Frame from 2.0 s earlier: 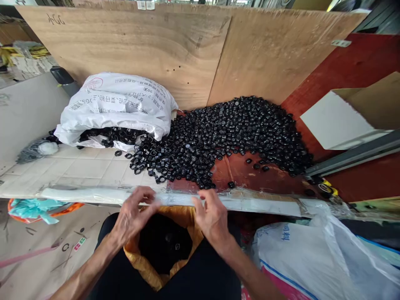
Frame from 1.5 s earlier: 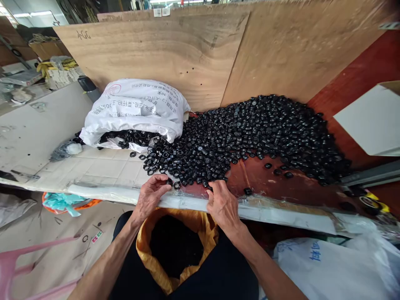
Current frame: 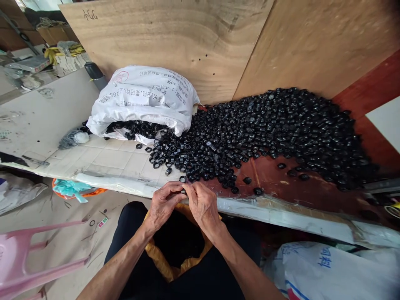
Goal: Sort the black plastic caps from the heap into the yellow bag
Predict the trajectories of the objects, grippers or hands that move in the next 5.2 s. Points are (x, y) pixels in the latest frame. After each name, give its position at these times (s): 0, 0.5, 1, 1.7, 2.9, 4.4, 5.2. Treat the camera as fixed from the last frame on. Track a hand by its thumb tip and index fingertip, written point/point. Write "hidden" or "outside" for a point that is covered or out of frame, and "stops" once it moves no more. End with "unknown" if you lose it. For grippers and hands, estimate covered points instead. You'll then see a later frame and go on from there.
black plastic cap: (184, 191) (186, 194) (190, 190) (188, 193) (190, 203) hidden hidden
black plastic cap: hidden hidden hidden hidden hidden (181, 182) (192, 185)
left hand: (185, 196)/(183, 191) (188, 198)/(187, 194) (190, 196)/(186, 190) (188, 199)/(185, 193) (189, 208)/(187, 203) (184, 183)/(184, 177) (192, 191)/(188, 182)
right hand: (187, 187)/(184, 189) (189, 190)/(193, 202) (195, 196)/(194, 196) (193, 193)/(192, 198) (195, 207)/(192, 204) (199, 185)/(198, 182) (197, 186)/(196, 183)

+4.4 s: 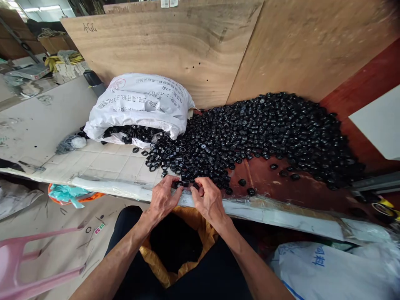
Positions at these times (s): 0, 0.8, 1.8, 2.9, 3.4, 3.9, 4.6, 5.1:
black plastic cap: (177, 184) (187, 187) (188, 187) (187, 188) (187, 189) (188, 184) (189, 185) (184, 188)
left hand: (181, 186)/(180, 180) (187, 193)/(184, 184) (186, 195)/(186, 189) (186, 195)/(186, 189) (188, 193)/(187, 189) (187, 192)/(186, 187) (185, 195)/(188, 186) (183, 191)/(183, 188)
right hand: (194, 187)/(194, 184) (192, 188)/(192, 185) (189, 188)/(190, 189) (187, 191)/(189, 192) (193, 190)/(187, 188) (188, 187)/(192, 198) (192, 187)/(188, 185) (187, 190)/(185, 188)

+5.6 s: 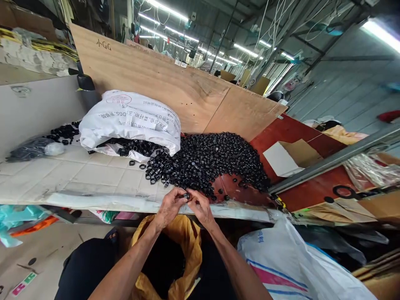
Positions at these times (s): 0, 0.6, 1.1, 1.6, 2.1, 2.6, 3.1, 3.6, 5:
black plastic cap: hidden hidden hidden hidden (168, 189) (163, 190) (172, 191) stops
left hand: (187, 199)/(186, 197) (187, 198)/(185, 196) (187, 201)/(187, 199) (169, 195)/(169, 191) (167, 190)/(170, 187) (166, 187)/(169, 188) (173, 194)/(176, 188) (176, 195)/(176, 190) (175, 195)/(176, 191)
right hand: (190, 200)/(189, 199) (190, 201)/(191, 204) (190, 201)/(188, 200) (188, 198)/(187, 193) (186, 195)/(184, 193) (188, 194)/(188, 197) (189, 195)/(186, 191) (178, 194)/(179, 187) (178, 193)/(175, 192)

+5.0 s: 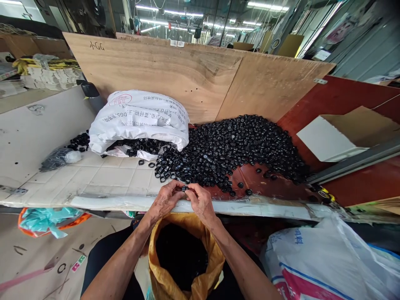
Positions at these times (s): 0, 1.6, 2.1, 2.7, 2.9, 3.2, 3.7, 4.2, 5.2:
black plastic cap: (184, 188) (186, 210) hidden hidden hidden hidden hidden hidden hidden
black plastic cap: hidden hidden (176, 181) (182, 185) (183, 186) (186, 188) stops
left hand: (184, 192)/(185, 188) (183, 213)/(190, 209) (177, 187)/(175, 182) (181, 188)/(183, 182) (182, 191)/(184, 183) (186, 193)/(185, 186) (186, 192)/(188, 188) stops
right hand: (188, 190)/(185, 189) (188, 206)/(193, 220) (203, 191)/(204, 189) (194, 190)/(192, 184) (193, 189)/(192, 183) (189, 191)/(188, 186) (190, 191)/(188, 188) (192, 191)/(195, 189) (188, 191)/(189, 188)

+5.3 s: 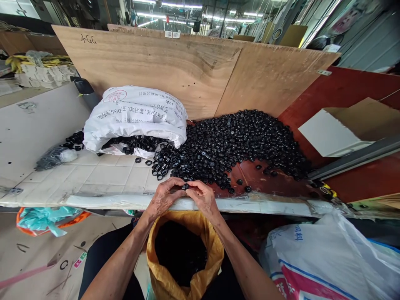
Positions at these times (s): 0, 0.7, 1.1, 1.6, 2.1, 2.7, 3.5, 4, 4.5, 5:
black plastic cap: (186, 187) (185, 186) (185, 186) (184, 185) (184, 196) (185, 217) hidden hidden hidden hidden
left hand: (184, 191)/(184, 186) (185, 190)/(185, 187) (184, 190)/(185, 187) (182, 189)/(183, 184) (185, 199)/(187, 195) (181, 222)/(189, 219) (180, 187)/(185, 182) (184, 192)/(187, 186) stops
right hand: (186, 188)/(185, 186) (187, 187)/(186, 190) (186, 187)/(187, 189) (187, 188)/(188, 196) (188, 194)/(190, 201) (189, 211)/(189, 222) (198, 193)/(195, 188) (193, 191)/(192, 188) (189, 191)/(188, 186) (188, 185)/(189, 194)

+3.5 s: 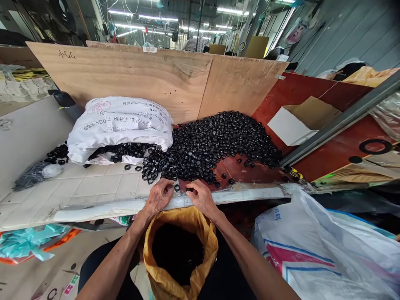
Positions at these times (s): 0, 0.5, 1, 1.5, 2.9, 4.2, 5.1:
black plastic cap: (177, 187) (176, 189) (177, 187) (175, 188) (171, 215) hidden hidden
left hand: (171, 188)/(176, 184) (175, 193)/(177, 186) (177, 191)/(176, 186) (176, 191)/(176, 188) (169, 214)/(171, 211) (167, 185)/(170, 187) (166, 191)/(166, 185)
right hand: (188, 192)/(185, 188) (183, 190)/(182, 187) (180, 190)/(178, 186) (178, 186)/(180, 194) (177, 203)/(179, 207) (182, 190)/(179, 188) (180, 190)/(182, 190)

